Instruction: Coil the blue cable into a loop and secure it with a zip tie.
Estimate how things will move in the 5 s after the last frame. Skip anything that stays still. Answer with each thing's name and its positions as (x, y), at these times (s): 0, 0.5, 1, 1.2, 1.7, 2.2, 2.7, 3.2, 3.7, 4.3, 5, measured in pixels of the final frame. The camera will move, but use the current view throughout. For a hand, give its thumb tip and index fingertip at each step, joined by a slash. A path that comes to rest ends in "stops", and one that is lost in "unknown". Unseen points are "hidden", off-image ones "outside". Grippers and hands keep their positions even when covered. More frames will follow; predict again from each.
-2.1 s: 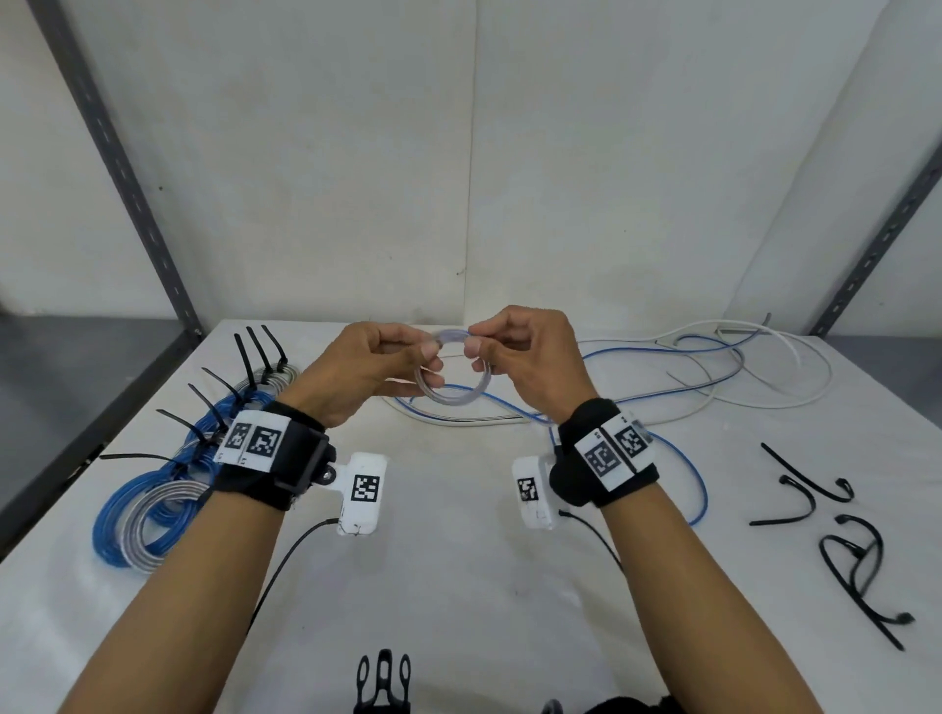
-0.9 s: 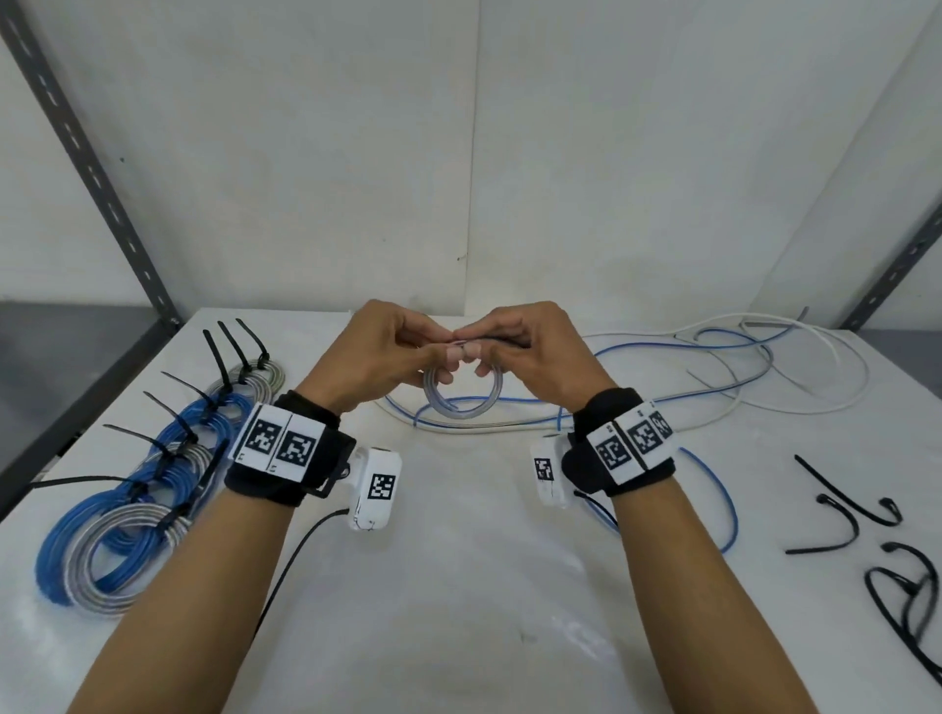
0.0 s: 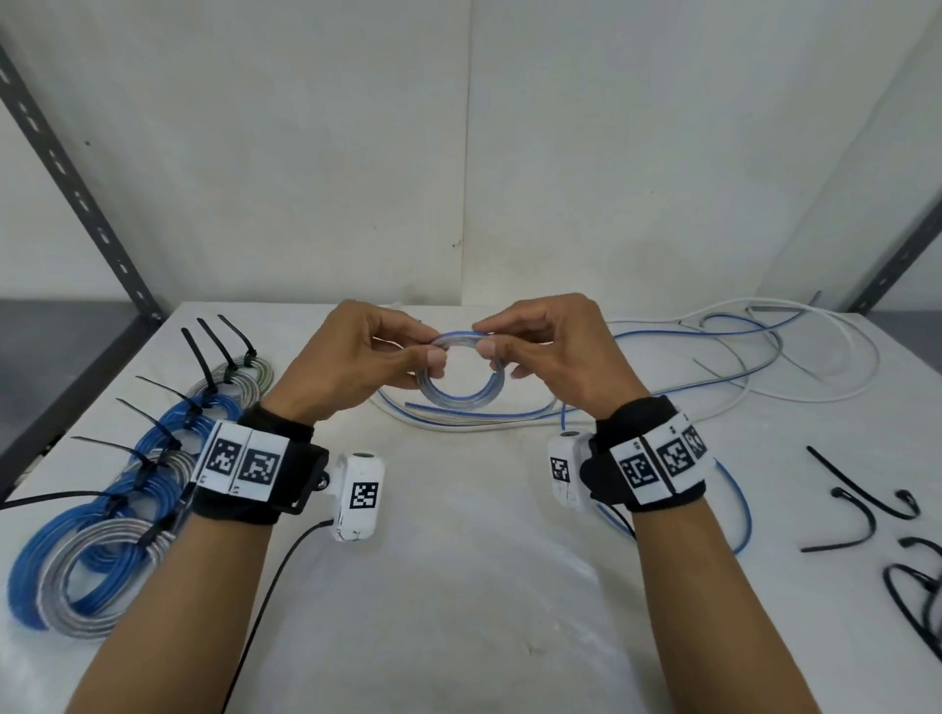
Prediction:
pale blue translucent cable: (461, 369) (461, 321) (448, 322) (447, 281) (456, 385) (453, 300) (458, 368) (423, 303) (450, 358) (428, 326) (426, 314)
left hand: (440, 351)/(443, 345) (429, 321)/(440, 317) (408, 295)/(414, 296) (398, 270)/(407, 272) (448, 368)/(450, 368) (420, 287)/(438, 291) (437, 294)/(432, 349) (378, 262)/(394, 305) (447, 311)/(436, 347) (410, 270)/(409, 310) (391, 259)/(398, 297)
right hand: (484, 339)/(480, 329) (497, 302)/(483, 276) (503, 295)/(496, 282) (498, 283)/(497, 260) (473, 352)/(459, 340) (499, 286)/(487, 254) (478, 330)/(454, 310) (468, 301)/(465, 271) (474, 322)/(467, 308) (476, 311)/(476, 293) (473, 294)/(477, 290)

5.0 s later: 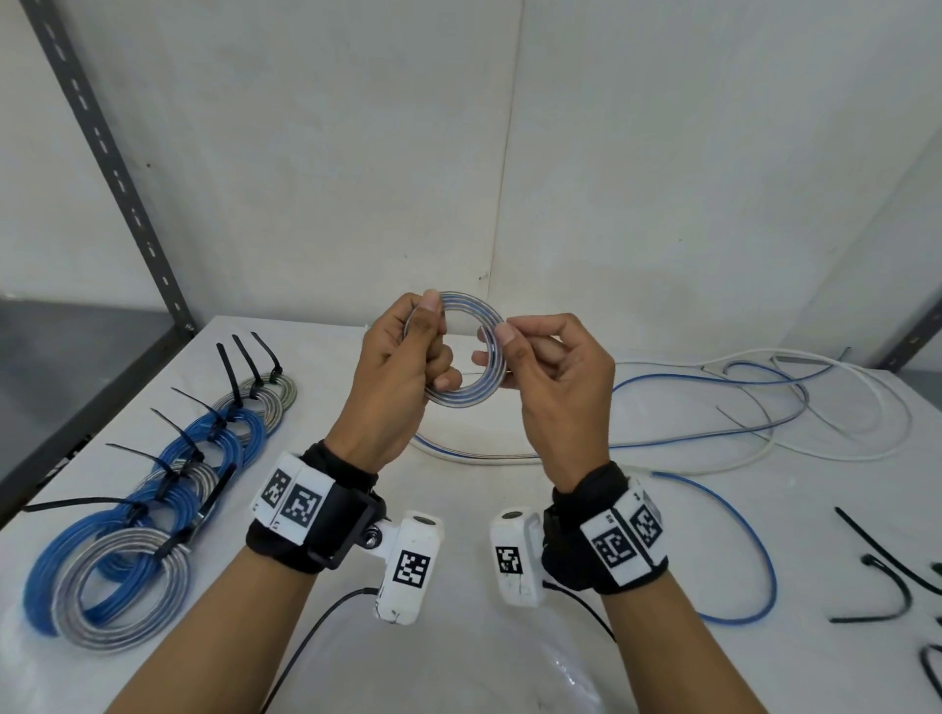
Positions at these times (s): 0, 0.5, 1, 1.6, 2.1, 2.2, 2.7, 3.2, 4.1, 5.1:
pale blue translucent cable: (458, 349) (464, 401) (500, 441) (768, 580) (655, 473) (592, 448) (478, 420) (465, 400) (515, 441) (402, 485)
black zip tie: (904, 602) (904, 602) (904, 602) (896, 635) (724, 465) (626, 446) (485, 388) (487, 393) (536, 384) (411, 386)
left hand: (428, 294)/(432, 331) (451, 309)/(465, 374) (493, 373)/(487, 412) (747, 499)/(725, 534) (615, 406)/(612, 444) (563, 389)/(562, 424) (470, 380)/(476, 400) (478, 367)/(485, 383) (519, 396)/(520, 417) (425, 407)/(425, 427)
right hand: (505, 332)/(509, 329) (489, 376)/(489, 350) (506, 415)/(519, 399) (889, 654)/(860, 618) (689, 432)/(685, 411) (602, 410)/(604, 400) (516, 415)/(520, 414) (505, 380)/(500, 390) (551, 336)/(546, 336) (438, 318)/(437, 324)

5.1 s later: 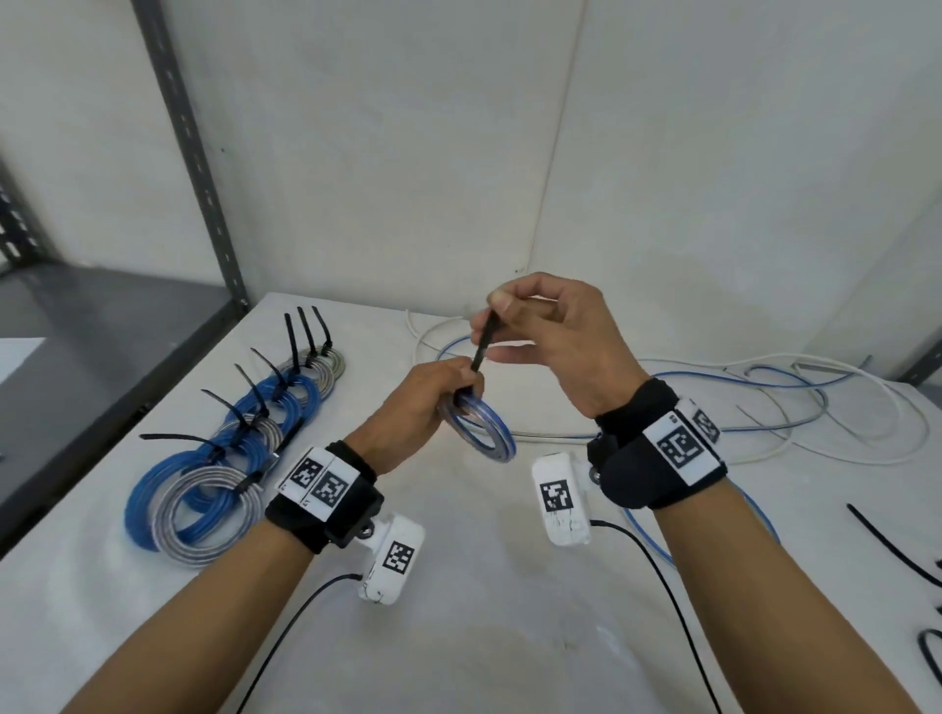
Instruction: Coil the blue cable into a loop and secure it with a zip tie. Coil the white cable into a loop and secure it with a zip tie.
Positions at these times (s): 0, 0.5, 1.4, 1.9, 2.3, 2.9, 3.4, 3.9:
pale blue translucent cable: (478, 425) (348, 393) (203, 535) stops
black zip tie: (481, 349) (338, 323) (282, 453) (259, 474) stops
bright blue cable: (662, 362) (662, 362) (662, 362) (662, 362) (638, 426) (692, 323) (598, 393) (635, 456)
left hand: (480, 375)/(476, 395) (351, 354)/(301, 323) (197, 498)/(230, 470) (407, 392)/(425, 402) (580, 430)/(550, 448) (474, 260)/(483, 288) (420, 254)/(441, 275) (505, 361)/(524, 369)
right hand: (500, 296)/(498, 302) (344, 259)/(364, 284) (246, 533)/(263, 510) (520, 423)/(536, 400) (579, 418)/(590, 420) (580, 348)/(586, 396) (569, 386)/(571, 426) (606, 366)/(590, 366)

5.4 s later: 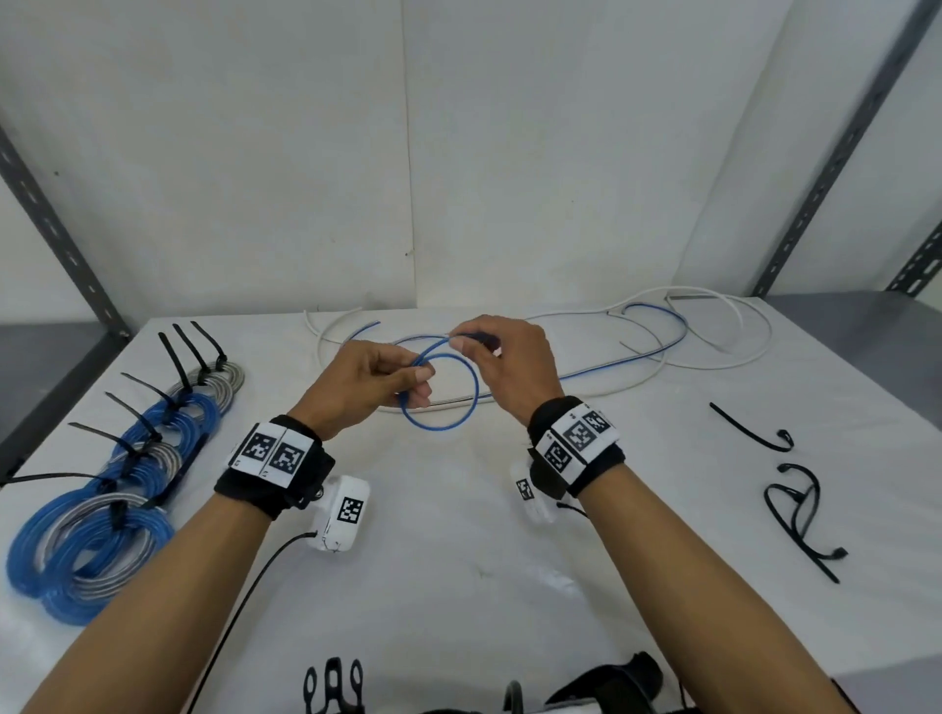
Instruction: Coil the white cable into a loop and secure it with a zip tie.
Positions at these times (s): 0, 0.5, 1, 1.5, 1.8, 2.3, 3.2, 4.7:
bright blue cable: (440, 387) (470, 377) (430, 351) (417, 372) (404, 306) (418, 354) (411, 374) (403, 357)
left hand: (425, 372)/(428, 377) (452, 356)/(459, 352) (400, 336)/(410, 334) (404, 351)/(408, 353) (369, 298)/(380, 298) (402, 340)/(405, 337) (411, 369)/(411, 365) (399, 309)/(388, 350)
right hand: (455, 333)/(452, 334) (483, 328)/(475, 332) (453, 338)/(448, 342) (427, 342)/(422, 345) (437, 299)/(431, 293) (433, 324)/(428, 318) (424, 358)/(416, 354) (419, 336)/(414, 331)

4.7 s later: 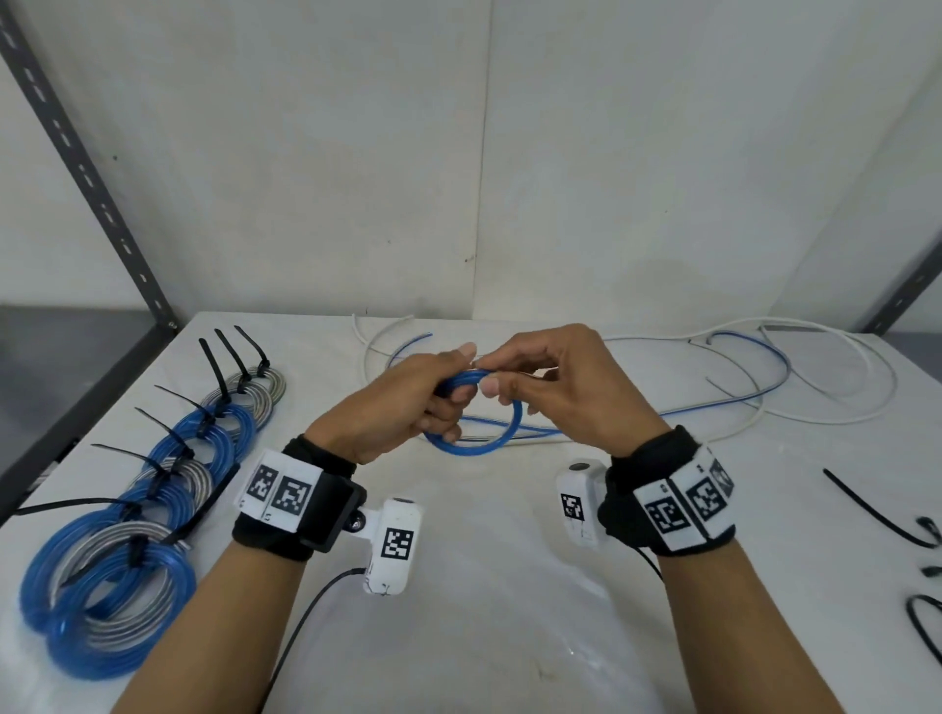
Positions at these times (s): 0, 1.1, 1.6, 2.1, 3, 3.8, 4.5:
bright blue cable: (474, 412) (448, 361) (459, 409) (463, 363) (475, 368) (463, 348) (512, 382)
left hand: (466, 339)/(450, 390) (415, 306)/(407, 344) (450, 326)/(447, 379) (425, 295)/(456, 341) (443, 307)/(465, 363) (410, 308)/(442, 346) (486, 315)/(491, 362)
right hand: (489, 376)/(483, 369) (502, 334)/(494, 318) (483, 361)/(466, 347) (497, 338)/(492, 319) (506, 343)/(494, 323) (511, 331)/(502, 306) (556, 339)/(543, 329)

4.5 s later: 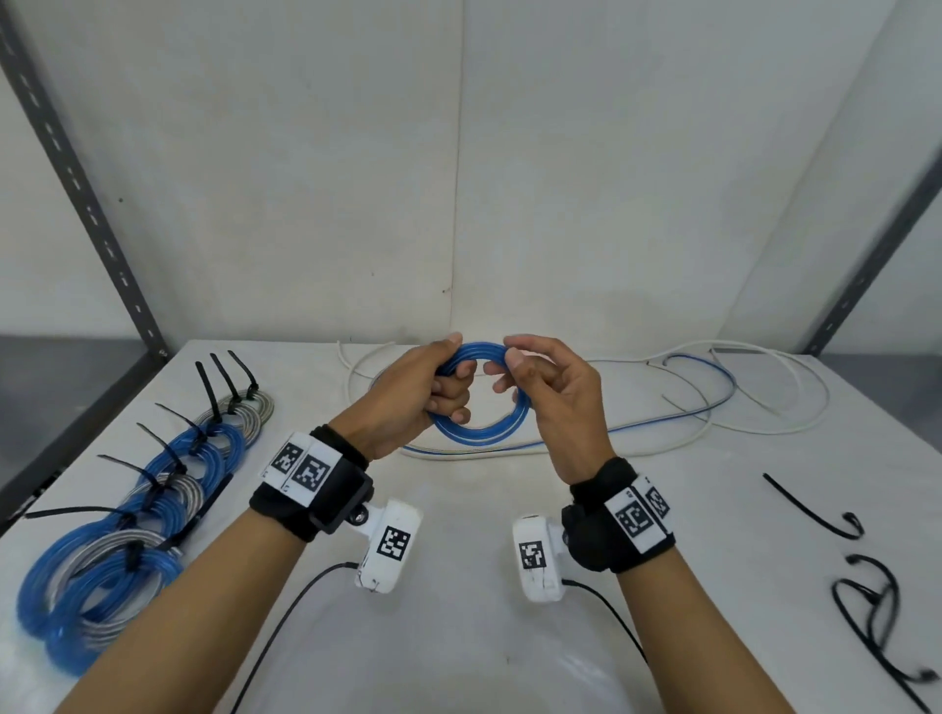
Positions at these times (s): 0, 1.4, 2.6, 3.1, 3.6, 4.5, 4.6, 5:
bright blue cable: (478, 393) (599, 455) (459, 424) (448, 400) (461, 415) (454, 465) (422, 474) (347, 385)
black zip tie: (811, 514) (746, 446) (459, 400) (459, 388) (464, 393) (457, 389) (423, 391) (316, 364)
left hand: (456, 336)/(460, 376) (592, 403)/(593, 440) (446, 370)/(464, 379) (450, 366)/(463, 368) (457, 377)/(463, 388) (456, 415)/(452, 441) (427, 414)/(418, 441) (357, 388)/(327, 365)
right hand: (515, 356)/(505, 348) (731, 423)/(741, 427) (481, 399)/(476, 408) (484, 381)/(472, 388) (480, 373)/(471, 368) (478, 343)/(470, 344) (451, 339)/(446, 341) (348, 305)/(363, 314)

